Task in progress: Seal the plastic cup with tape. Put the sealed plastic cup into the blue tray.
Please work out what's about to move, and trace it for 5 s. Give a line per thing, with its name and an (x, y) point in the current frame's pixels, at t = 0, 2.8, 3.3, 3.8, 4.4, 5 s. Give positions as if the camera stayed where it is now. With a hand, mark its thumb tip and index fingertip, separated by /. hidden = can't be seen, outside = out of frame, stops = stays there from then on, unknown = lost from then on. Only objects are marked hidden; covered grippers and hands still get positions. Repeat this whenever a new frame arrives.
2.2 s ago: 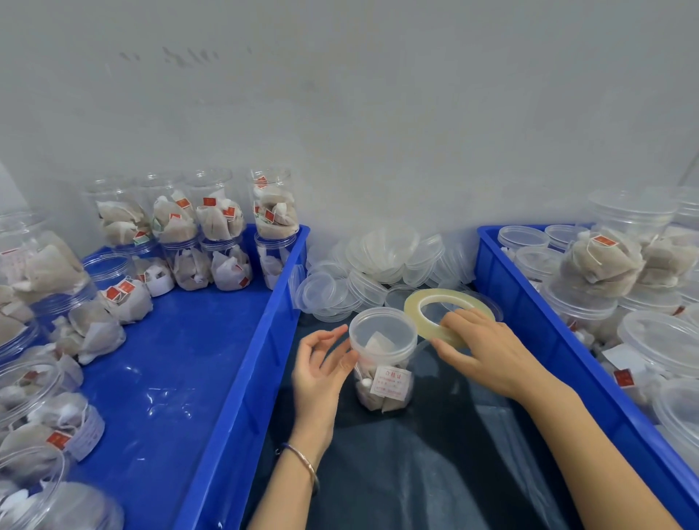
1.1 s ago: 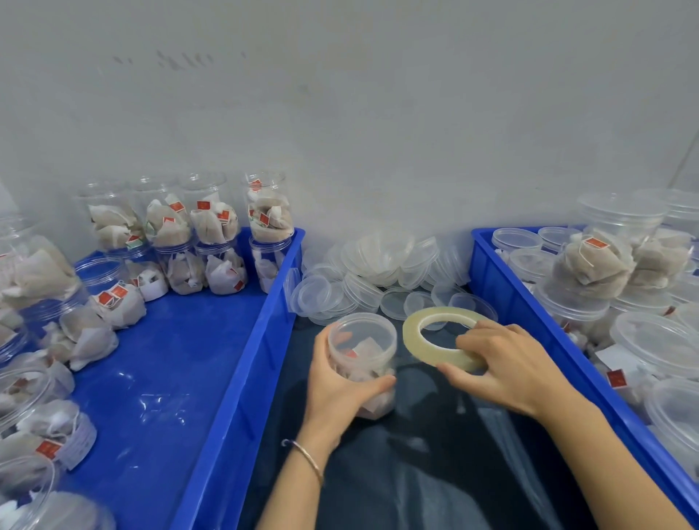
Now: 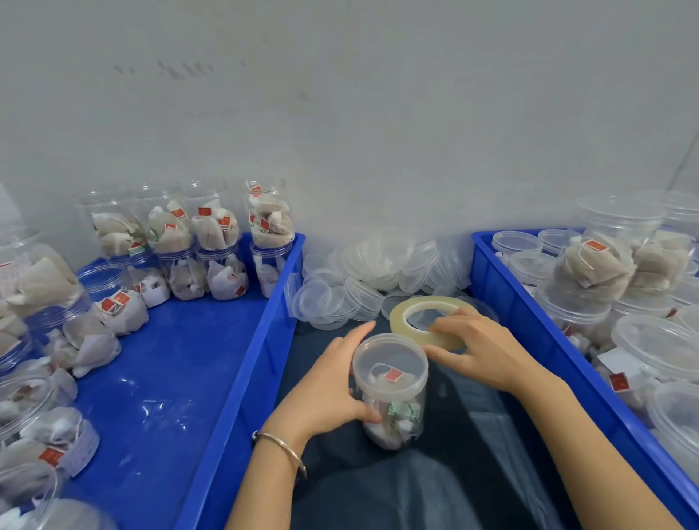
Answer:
lidded clear plastic cup of tea bags: (391, 393) hidden (658, 262) stops
roll of clear yellowish tape: (433, 323) (452, 359) stops
clear plastic cup of tea bags: (42, 431) (42, 431) (42, 431) (42, 431) (12, 424) (117, 378)

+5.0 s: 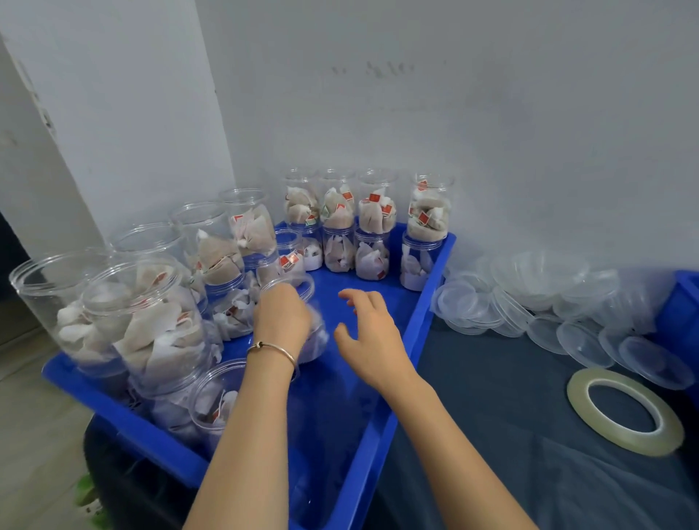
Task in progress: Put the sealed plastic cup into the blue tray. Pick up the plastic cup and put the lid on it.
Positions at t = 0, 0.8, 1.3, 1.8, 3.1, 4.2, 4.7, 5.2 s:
clear plastic cup of tea bags: (295, 320) (546, 384) (564, 398) (567, 397) (578, 401) (588, 402) (602, 404) (623, 398)
round translucent plastic lid: (655, 363) (655, 363) (644, 367) (633, 351) (583, 365) (609, 367) (639, 372) (628, 371)
left hand: (297, 308)/(296, 316) (556, 368)/(545, 378) (598, 419)/(556, 371) (584, 414)/(550, 344) (563, 361)/(558, 352) (588, 416)/(558, 365) (565, 428)/(559, 365) (599, 428)/(561, 355)
right hand: (337, 321)/(339, 285) (557, 394)/(566, 346) (619, 382)/(633, 378) (669, 334)/(650, 320) (527, 377)/(531, 323) (524, 380)/(528, 328) (539, 385)/(518, 338) (610, 351)/(582, 324)

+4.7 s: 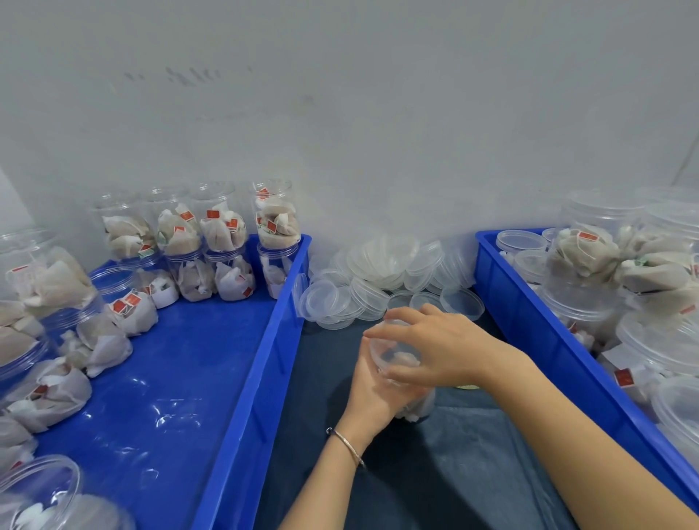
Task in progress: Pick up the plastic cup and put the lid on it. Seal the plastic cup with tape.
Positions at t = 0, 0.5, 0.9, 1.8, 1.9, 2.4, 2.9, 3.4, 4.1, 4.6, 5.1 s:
roll of clear yellowish tape: (463, 372) (463, 372) (459, 356) (462, 303) (462, 304) (463, 311) (465, 297) (460, 302) (480, 281) (498, 343) (487, 325)
left hand: (417, 391)/(400, 339) (436, 383)/(400, 330) (377, 328)/(358, 308) (437, 286)/(436, 269) (436, 288)/(437, 278) (428, 283)/(432, 263) (455, 322)/(451, 289) (440, 304)/(446, 312) (384, 245)/(370, 253) (375, 382)/(368, 391) (375, 363)/(364, 370)
right hand: (381, 365)/(361, 326) (424, 317)/(406, 298) (451, 379)/(460, 374) (443, 302)/(462, 310) (443, 306)/(463, 311) (462, 315)/(465, 317) (479, 309)/(472, 311) (475, 316)/(464, 310) (475, 306)/(496, 330) (464, 374)/(518, 392) (454, 357)/(500, 371)

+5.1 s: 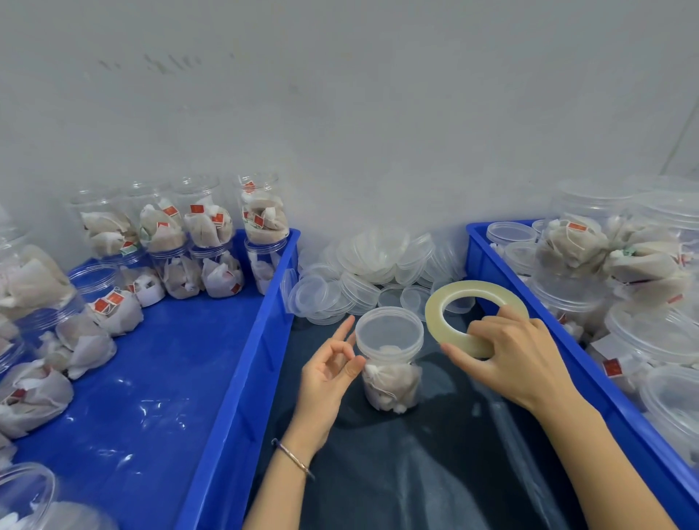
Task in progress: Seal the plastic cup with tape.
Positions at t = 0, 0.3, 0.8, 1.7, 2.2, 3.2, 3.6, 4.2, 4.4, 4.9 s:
roll of clear yellowish tape: (476, 318) (459, 313) (462, 317) (483, 313) (429, 303) (437, 310) (419, 308) (452, 321) (459, 325) (434, 351)
clear plastic cup of tea bags: (390, 362) (390, 359) (389, 357) (347, 355) (388, 388) (366, 385) (368, 380) (373, 367) (375, 362) (372, 360)
round translucent plastic lid: (389, 332) (389, 331) (389, 328) (342, 327) (389, 356) (375, 346) (364, 343) (374, 331) (375, 327) (372, 323)
left hand: (365, 358)/(353, 366) (368, 355)/(350, 349) (353, 353)/(356, 350) (378, 376)/(337, 326) (395, 424)/(383, 347) (384, 374)/(391, 327) (403, 336)/(391, 323) (401, 324)/(395, 318) (397, 316)/(395, 312) (400, 311)/(399, 310)
right hand: (444, 350)/(490, 363) (431, 336)/(468, 350) (437, 341)/(461, 353) (463, 336)/(495, 348) (421, 323)/(436, 325) (430, 334)/(450, 334) (404, 329)/(419, 331) (416, 336)/(440, 352) (418, 332)/(440, 355) (403, 361)/(416, 357)

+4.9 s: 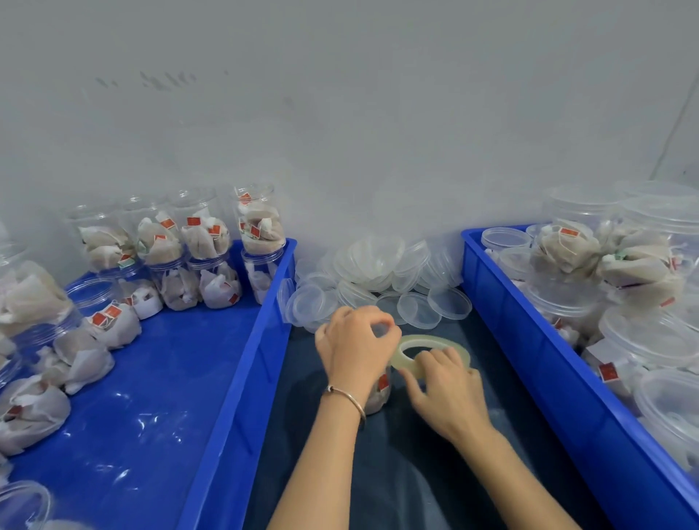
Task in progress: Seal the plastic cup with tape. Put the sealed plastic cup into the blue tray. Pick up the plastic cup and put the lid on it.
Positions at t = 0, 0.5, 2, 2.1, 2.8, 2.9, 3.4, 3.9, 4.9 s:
clear plastic cup of tea bags: (368, 369) (402, 309) hidden hidden hidden hidden (569, 260) stops
round translucent plastic lid: (368, 332) (402, 292) hidden hidden hidden hidden hidden (582, 213) (582, 213)
clear plastic cup of tea bags: (27, 513) (27, 513) (27, 513) (27, 513) outside outside (286, 345) (378, 385) (375, 380)
left hand: (396, 319)/(395, 318) (440, 312)/(388, 275) (207, 352)/(191, 336) (170, 377)/(142, 354) (95, 501)/(77, 458) (123, 475)/(105, 435) (334, 310)/(324, 275) (417, 364)/(386, 319) (408, 383)/(360, 336)
right hand: (400, 369)/(413, 364) (394, 343)/(408, 297) (234, 345)/(227, 307) (196, 366)/(183, 333) outside/(78, 518) (86, 527)/(100, 494) (332, 346)/(325, 334) (453, 338)/(458, 292) (449, 296)/(441, 301)

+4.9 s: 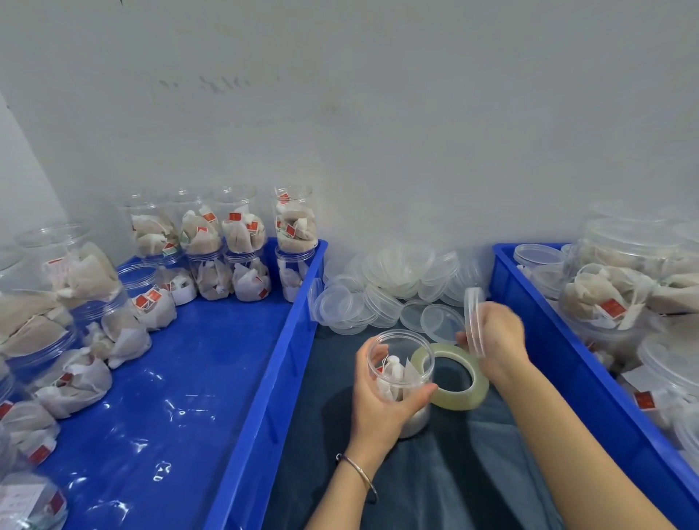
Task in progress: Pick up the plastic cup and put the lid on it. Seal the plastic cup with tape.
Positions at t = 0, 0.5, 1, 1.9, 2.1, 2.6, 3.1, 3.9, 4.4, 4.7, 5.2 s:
roll of clear yellowish tape: (451, 376) (451, 376) (451, 376) (451, 376) (451, 376) (451, 376) (475, 351) (461, 327) (454, 330) (465, 336) (508, 338)
round translucent plastic lid: (474, 322) (388, 355) (395, 361) (396, 366) (393, 363) (399, 354) (410, 355) stops
left hand: (434, 391)/(389, 340) (415, 391)/(387, 341) unknown
right hand: (480, 308)/(470, 313) (354, 356)/(370, 323) (378, 385)/(353, 358) (374, 385)/(355, 355) (369, 380)/(357, 351) (446, 334)/(445, 313) (472, 332)/(483, 365) (452, 325)/(470, 345) (445, 337)/(459, 349) (448, 345)/(464, 354) (479, 358)/(513, 379)

